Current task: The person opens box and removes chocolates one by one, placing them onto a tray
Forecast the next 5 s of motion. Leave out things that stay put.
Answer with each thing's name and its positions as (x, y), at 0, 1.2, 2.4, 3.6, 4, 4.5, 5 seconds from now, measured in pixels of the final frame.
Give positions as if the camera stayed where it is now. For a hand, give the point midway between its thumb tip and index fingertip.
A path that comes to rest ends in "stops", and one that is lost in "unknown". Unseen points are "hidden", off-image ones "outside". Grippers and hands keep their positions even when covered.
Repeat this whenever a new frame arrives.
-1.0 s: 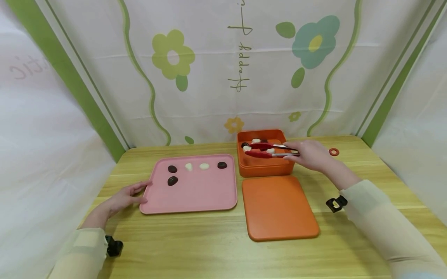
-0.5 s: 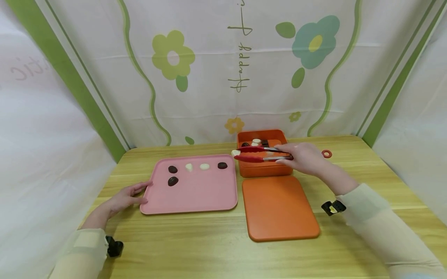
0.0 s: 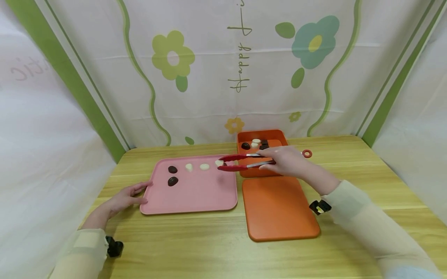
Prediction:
red and steel tongs: (256, 161) (219, 168) (228, 168) (298, 149) (298, 147) (297, 149) (294, 151)
white heart-shaped chocolate: (219, 163) (190, 174) (189, 179) stops
right hand: (259, 162) (222, 171) (230, 168) (301, 151) (301, 149) (300, 151) (297, 153)

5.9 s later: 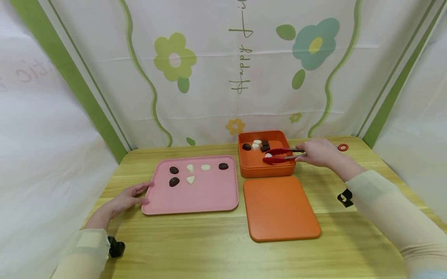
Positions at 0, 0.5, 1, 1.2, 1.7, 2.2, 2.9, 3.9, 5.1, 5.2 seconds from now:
red and steel tongs: (295, 153) (297, 150) (291, 150) (284, 152) (260, 162) (243, 167) (233, 170) (241, 165) (280, 147) (279, 147)
white oval chocolate: (268, 156) (265, 150) (255, 149) (248, 153) (227, 166) (214, 173) (206, 176) stops
right hand: (301, 160) (299, 152) (294, 152) (287, 155) (262, 165) (247, 172) (235, 173) (243, 167) (283, 149) (281, 149)

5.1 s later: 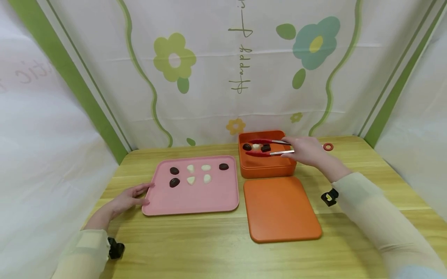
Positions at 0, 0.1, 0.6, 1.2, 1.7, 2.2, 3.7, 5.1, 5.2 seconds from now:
red and steel tongs: (281, 147) (279, 147) (272, 146) (272, 149) (273, 151) (275, 151) (278, 160) (253, 174) (252, 174)
dark oval chocolate: (247, 146) (247, 146) (247, 146) (247, 150) (247, 153) (247, 153) (240, 159) (224, 177) (224, 177)
right hand: (284, 150) (281, 149) (274, 147) (274, 149) (274, 153) (276, 153) (280, 163) (256, 178) (255, 177)

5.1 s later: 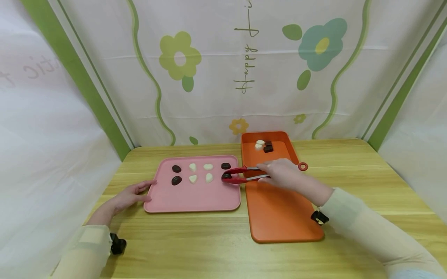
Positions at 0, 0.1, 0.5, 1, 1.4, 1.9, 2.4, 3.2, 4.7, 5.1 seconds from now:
red and steel tongs: (256, 174) (255, 174) (254, 174) (259, 172) (275, 161) (295, 151) stops
right hand: (259, 178) (258, 178) (257, 179) (260, 175) (277, 164) (296, 154) (300, 151) (300, 153) (298, 156) (299, 153)

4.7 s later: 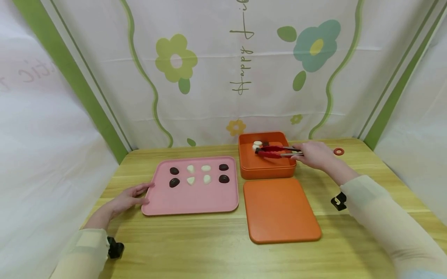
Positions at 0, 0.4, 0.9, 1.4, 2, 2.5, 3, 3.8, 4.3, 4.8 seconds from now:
red and steel tongs: (291, 152) (292, 151) (286, 151) (267, 160) (242, 170) (225, 176) (210, 179) (198, 188) (202, 185) (222, 181)
dark rectangular chocolate: (258, 150) (257, 148) (247, 146) (226, 158) (203, 173) (190, 182) (177, 186) (166, 198) stops
right hand: (294, 156) (296, 153) (290, 155) (269, 163) (244, 174) (229, 180) (212, 182) (200, 192) (205, 190) (225, 184)

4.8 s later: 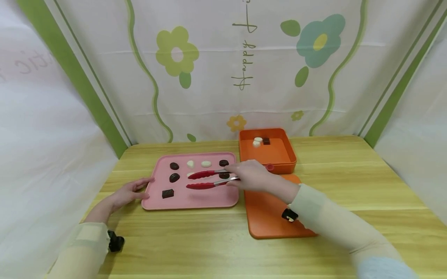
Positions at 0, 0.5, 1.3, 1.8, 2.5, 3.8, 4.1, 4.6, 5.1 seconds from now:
red and steel tongs: (223, 177) (248, 167) (287, 147) (291, 145) (284, 145) (283, 147) (284, 147) (289, 146) (286, 151)
right hand: (226, 181) (249, 170) (290, 150) (293, 147) (287, 147) (285, 148) (287, 148) (292, 148) (290, 153)

